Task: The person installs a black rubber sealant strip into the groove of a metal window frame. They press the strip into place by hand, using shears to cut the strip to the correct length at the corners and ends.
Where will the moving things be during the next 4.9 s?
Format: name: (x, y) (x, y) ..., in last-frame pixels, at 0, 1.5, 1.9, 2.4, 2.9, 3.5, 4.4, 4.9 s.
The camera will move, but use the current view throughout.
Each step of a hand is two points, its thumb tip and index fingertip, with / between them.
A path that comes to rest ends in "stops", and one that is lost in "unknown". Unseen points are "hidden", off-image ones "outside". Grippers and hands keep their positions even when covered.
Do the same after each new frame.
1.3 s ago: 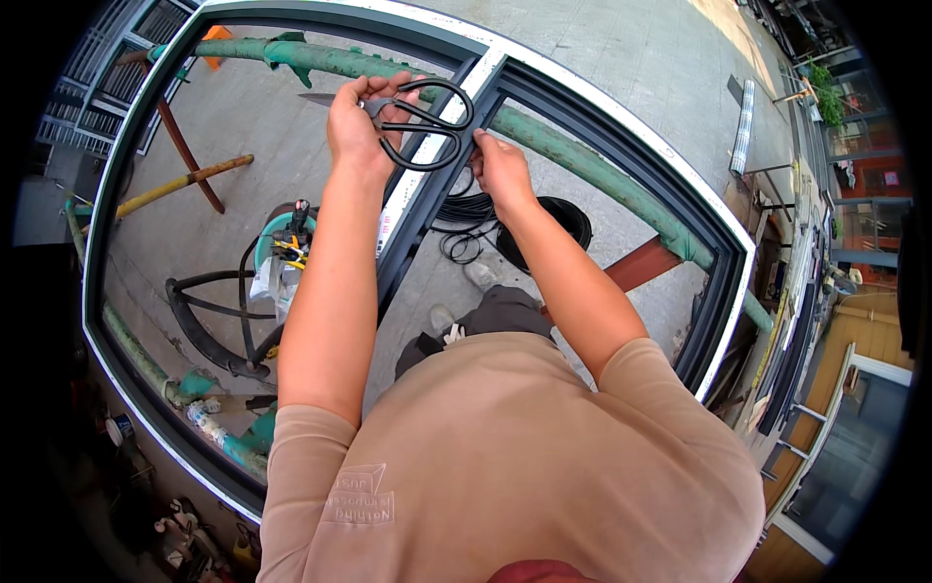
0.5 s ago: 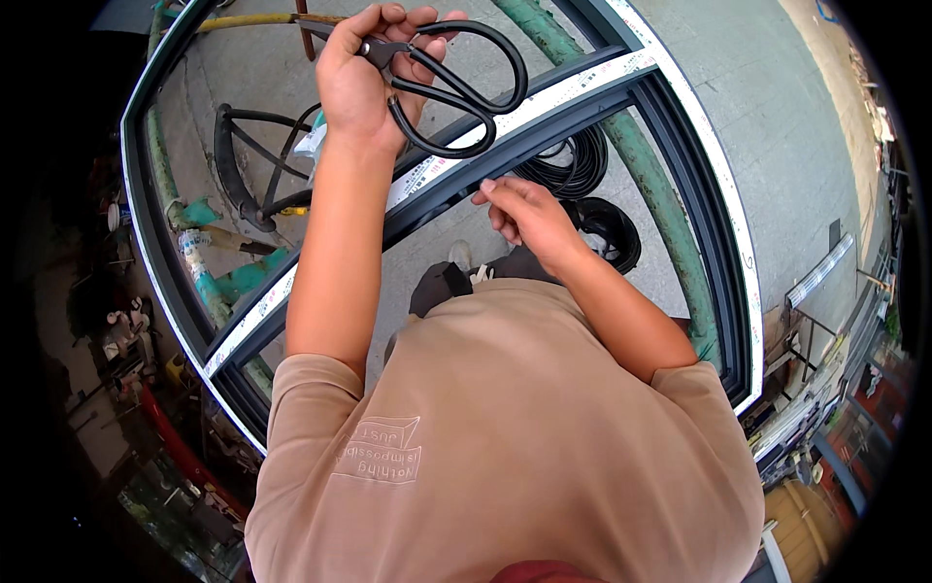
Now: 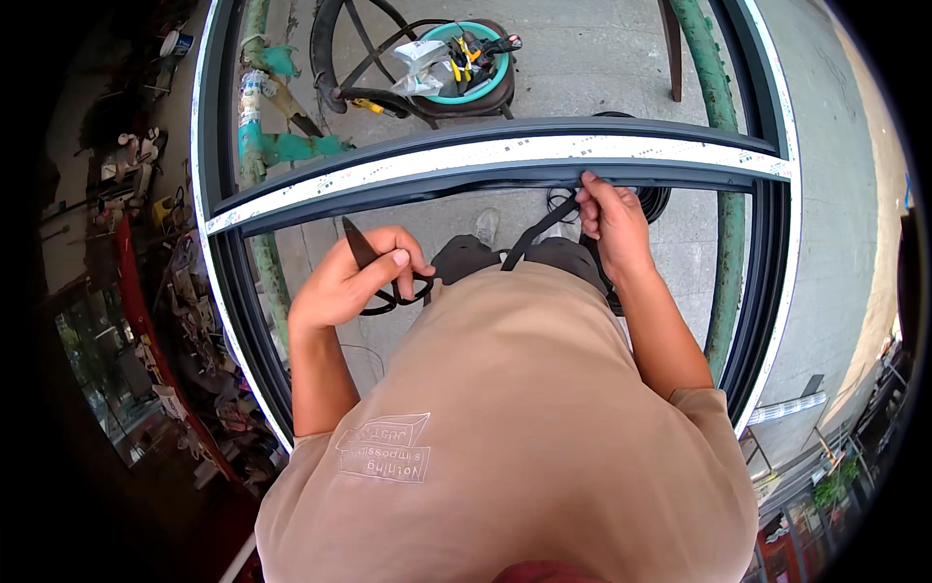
black-handled metal shears: (376, 274) (324, 247) (319, 248) (311, 252) (357, 246) (382, 233) (398, 229) (402, 230)
black rubber sealant strip: (492, 187) (416, 196) (413, 197) (446, 191) (437, 190) (442, 190) (439, 190) (428, 191)
left hand: (407, 252)/(418, 269) (307, 212)/(319, 220) (306, 213)/(312, 224) (301, 217)/(308, 226) (352, 207)/(370, 216) (380, 199)/(393, 215) (401, 193)/(416, 215) (405, 194)/(416, 216)
right hand: (586, 174)/(582, 201) (553, 164)/(545, 193) (554, 165)/(546, 193) (536, 174)/(534, 198) (505, 179)/(505, 206) (489, 180)/(490, 204) (454, 182)/(457, 210) (418, 194)/(426, 220)

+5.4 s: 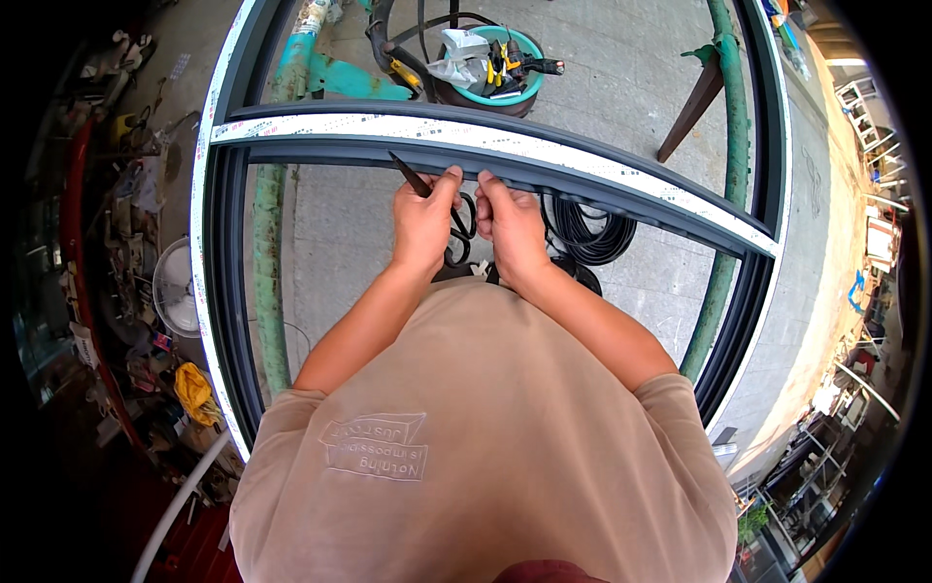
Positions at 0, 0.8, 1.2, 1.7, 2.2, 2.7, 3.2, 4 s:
black-handled metal shears: (440, 206) (400, 203) (391, 203) (393, 206) (404, 208) (406, 208) (403, 208) (466, 218)
black rubber sealant strip: (486, 178) (480, 176) (474, 174) (493, 179) (508, 184) (520, 186) (529, 188) (546, 192)
left hand: (453, 170)/(454, 193) (405, 166)/(408, 181) (394, 164)/(396, 182) (397, 165)/(396, 182) (409, 168)/(417, 180) (405, 167)/(416, 180) (398, 165)/(411, 178) (487, 177)/(488, 195)
right hand: (483, 173)/(477, 197) (489, 174)/(482, 199) (499, 174)/(485, 197) (518, 178)/(499, 201) (538, 186)/(517, 208) (558, 187)/(533, 210) (573, 194)/(546, 212) (603, 199)/(581, 215)

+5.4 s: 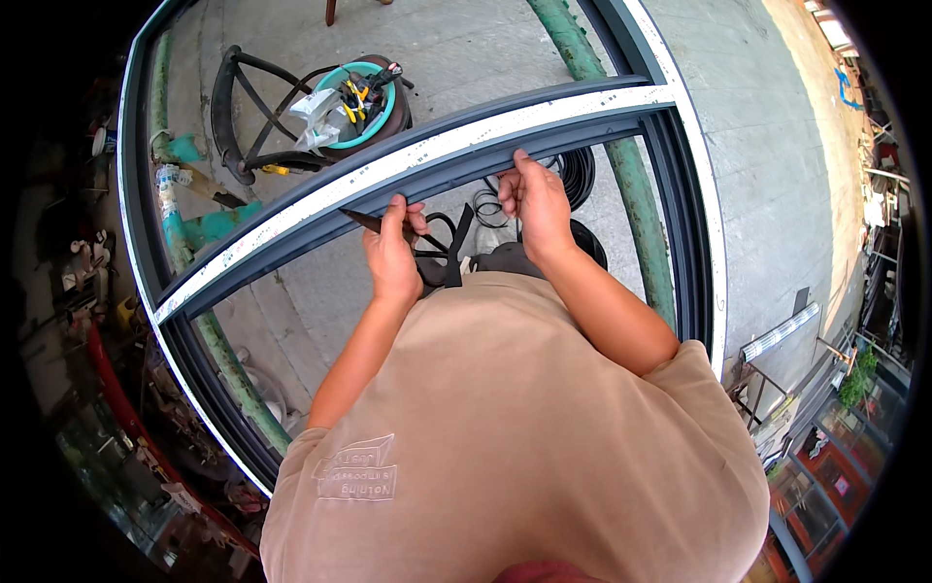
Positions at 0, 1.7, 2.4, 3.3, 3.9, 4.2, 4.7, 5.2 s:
black-handled metal shears: (405, 236) (290, 294) (288, 295) (271, 299) (268, 310) (276, 298) stops
black rubber sealant strip: (411, 197) (355, 226) (353, 225) (345, 220) (374, 218) (395, 208) (408, 197) (421, 181)
left hand: (393, 195)/(416, 208) (271, 264)/(286, 274) (268, 264)/(280, 274) (249, 278)/(268, 279) (252, 280)/(264, 287) (259, 266)/(268, 278) (256, 267)/(271, 277) (262, 263)/(276, 273)
right hand: (518, 154)/(505, 185) (433, 183)/(430, 210) (446, 177)/(439, 204) (464, 167)/(456, 193) (479, 166)/(455, 196) (494, 165)/(480, 192) (553, 150)/(534, 171) (590, 140)/(572, 153)

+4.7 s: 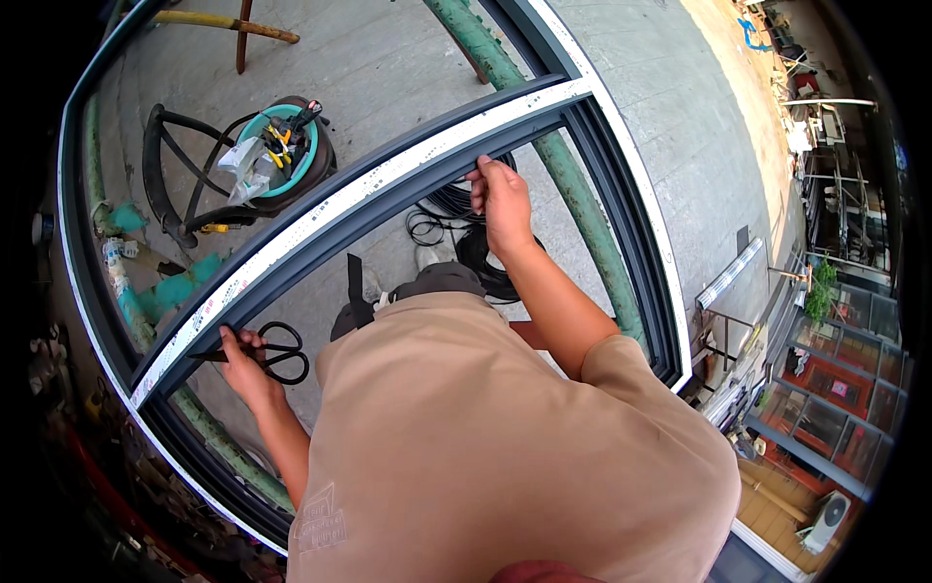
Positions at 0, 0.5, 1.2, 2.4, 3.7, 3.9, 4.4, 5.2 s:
black-handled metal shears: (250, 354) (253, 357) (271, 368) (225, 415) (228, 430) (233, 419) (234, 390) (288, 369)
black rubber sealant strip: (357, 229) (367, 211) (359, 206) (242, 303) (235, 323) stops
left hand: (221, 329)/(238, 337) (226, 325)/(241, 333) (250, 337)/(259, 333) (193, 395)/(175, 393) (205, 432)/(197, 414) (201, 444)/(193, 422) (217, 422)/(199, 409) (168, 475)/(155, 464)
right hand: (485, 157)/(470, 180) (516, 141)/(502, 156) (562, 148)/(564, 126) (426, 167)/(449, 168) (268, 402)/(253, 396) (280, 401)/(272, 396) (272, 371)/(267, 370) (318, 355)/(304, 341)

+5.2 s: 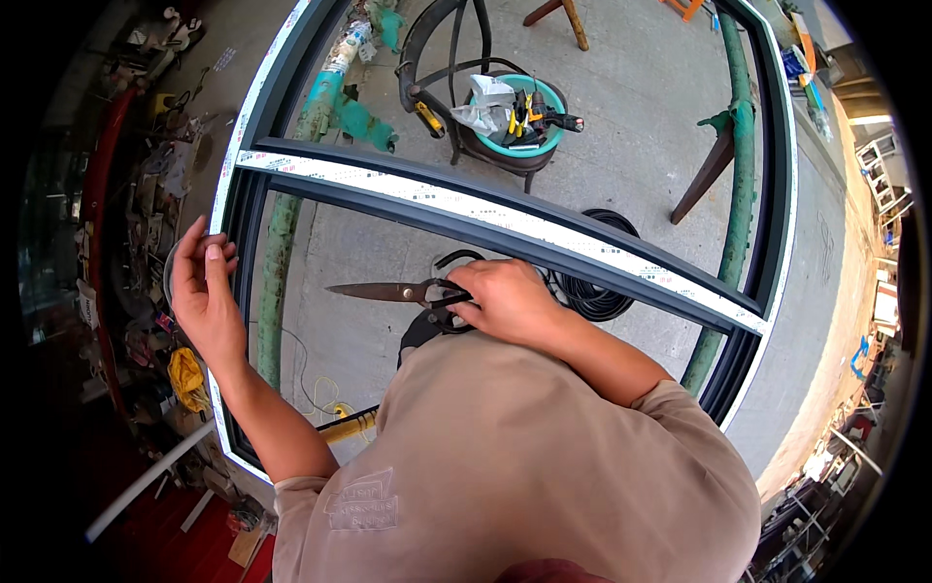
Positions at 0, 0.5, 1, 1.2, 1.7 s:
black-handled metal shears: (419, 293) (502, 299) (541, 339) (544, 346) (583, 377)
left hand: (211, 246)/(204, 221) (415, 156)/(431, 121) (467, 226)/(510, 177) (465, 216)/(503, 167) (527, 228)/(555, 174)
right hand: (457, 311)/(457, 290) (524, 329)/(534, 317) (530, 367)/(539, 367) (533, 369)/(542, 369) (580, 398)/(588, 391)

